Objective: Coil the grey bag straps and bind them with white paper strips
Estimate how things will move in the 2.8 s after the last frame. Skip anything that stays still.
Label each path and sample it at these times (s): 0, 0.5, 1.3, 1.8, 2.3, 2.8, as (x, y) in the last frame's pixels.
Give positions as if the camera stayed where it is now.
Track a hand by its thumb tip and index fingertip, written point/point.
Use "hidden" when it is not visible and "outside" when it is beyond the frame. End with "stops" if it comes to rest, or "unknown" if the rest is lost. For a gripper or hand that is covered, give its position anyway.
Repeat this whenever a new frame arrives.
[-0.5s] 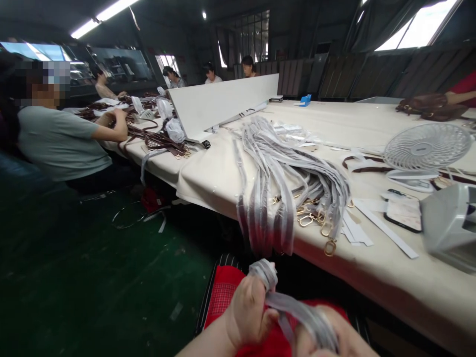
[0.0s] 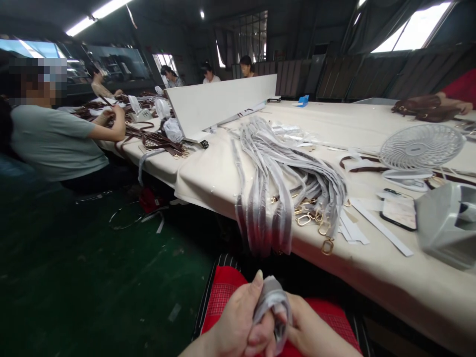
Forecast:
grey plastic-wrapped bag strap: (271, 300) (272, 287) (232, 243) (269, 265) (274, 316) (265, 328)
left hand: (258, 270)/(285, 324) (268, 306)/(264, 274) (206, 231)/(223, 242) (279, 285)/(268, 264) (280, 300)/(273, 337) (269, 290)/(272, 349)
right hand: (272, 324)/(263, 320) (319, 325)/(311, 334) (287, 283)/(281, 282) (306, 284)/(291, 333) (293, 295)/(288, 297) (290, 299)/(290, 330)

